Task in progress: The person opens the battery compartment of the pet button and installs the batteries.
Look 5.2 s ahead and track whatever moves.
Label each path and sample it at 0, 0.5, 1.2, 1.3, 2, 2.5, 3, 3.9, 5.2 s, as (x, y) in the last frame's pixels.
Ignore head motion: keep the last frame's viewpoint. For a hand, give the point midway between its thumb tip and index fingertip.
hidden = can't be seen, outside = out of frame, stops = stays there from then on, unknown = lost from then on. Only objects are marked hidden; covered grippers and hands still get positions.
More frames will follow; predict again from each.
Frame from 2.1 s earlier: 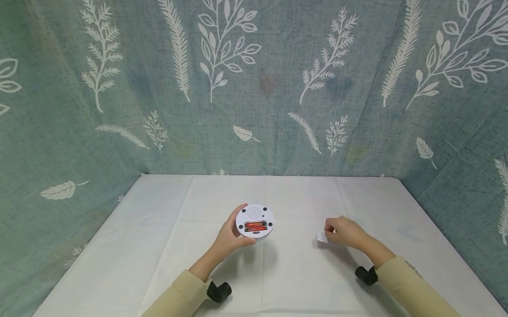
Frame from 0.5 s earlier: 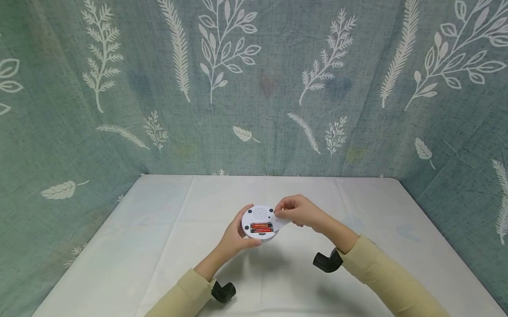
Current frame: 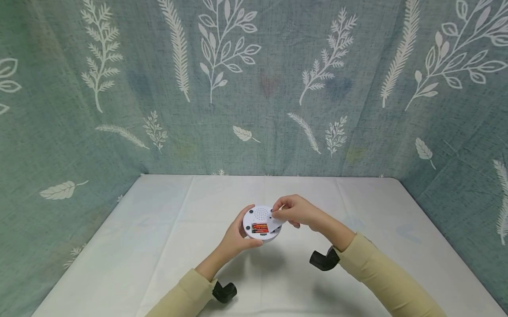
white plastic battery cover: (275, 224) (268, 227) (272, 224) (273, 223) (284, 219) (278, 215) (276, 214) (267, 224) (269, 219)
right hand: (263, 215) (263, 216) (261, 218) (263, 216) (271, 213) (266, 214) (265, 214) (255, 222) (256, 214)

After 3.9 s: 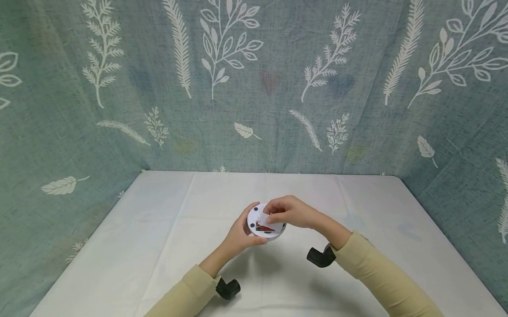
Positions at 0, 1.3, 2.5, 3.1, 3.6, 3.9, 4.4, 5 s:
right hand: (256, 219) (257, 211) (261, 221) (256, 227) (258, 228) (261, 229) (260, 226) (259, 230)

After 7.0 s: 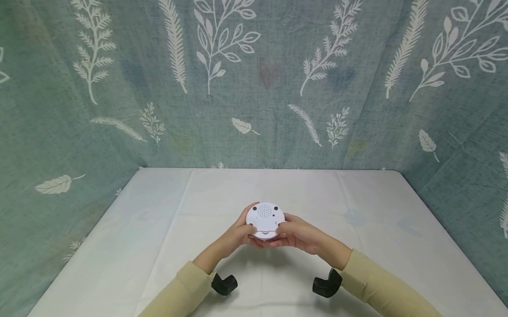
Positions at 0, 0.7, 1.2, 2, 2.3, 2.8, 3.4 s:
round white pet button with green top: (265, 220) (265, 222) (264, 222) (263, 221) (265, 220) (265, 224) (265, 233)
left hand: (248, 215) (250, 218) (249, 220) (248, 215) (250, 219) (250, 223) (251, 233)
right hand: (263, 225) (265, 211) (259, 216) (259, 215) (260, 216) (259, 221) (261, 226)

